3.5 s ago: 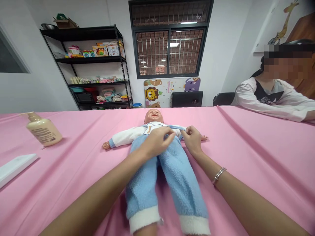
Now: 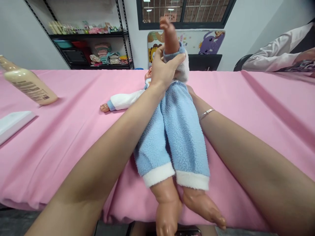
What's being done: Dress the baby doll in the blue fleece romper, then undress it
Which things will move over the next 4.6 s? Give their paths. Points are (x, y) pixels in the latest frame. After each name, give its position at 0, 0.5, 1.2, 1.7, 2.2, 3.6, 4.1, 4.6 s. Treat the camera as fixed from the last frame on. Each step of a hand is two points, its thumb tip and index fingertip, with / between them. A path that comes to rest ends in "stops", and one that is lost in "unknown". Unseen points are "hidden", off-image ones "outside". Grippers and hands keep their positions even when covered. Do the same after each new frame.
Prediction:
blue fleece romper: (168, 121) (169, 122) (170, 120) (167, 113) (169, 118) (169, 117) (171, 117) (166, 120)
left hand: (178, 58)/(173, 46) (161, 90)/(155, 92) (153, 98)/(149, 106) (141, 80)/(147, 92) (148, 86)/(152, 93) unknown

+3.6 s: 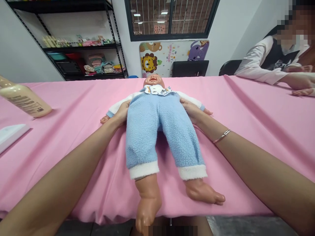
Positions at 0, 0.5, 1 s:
right hand: (173, 107)/(172, 100) (182, 92)/(185, 98) (173, 102)/(177, 111)

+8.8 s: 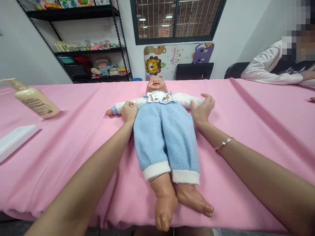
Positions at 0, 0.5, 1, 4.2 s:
left hand: (134, 105)/(135, 107) (138, 99)/(138, 106) (144, 101)/(144, 106) (148, 96)/(142, 100)
right hand: (191, 103)/(199, 98) (182, 103)/(190, 109) (179, 102)/(183, 107) unknown

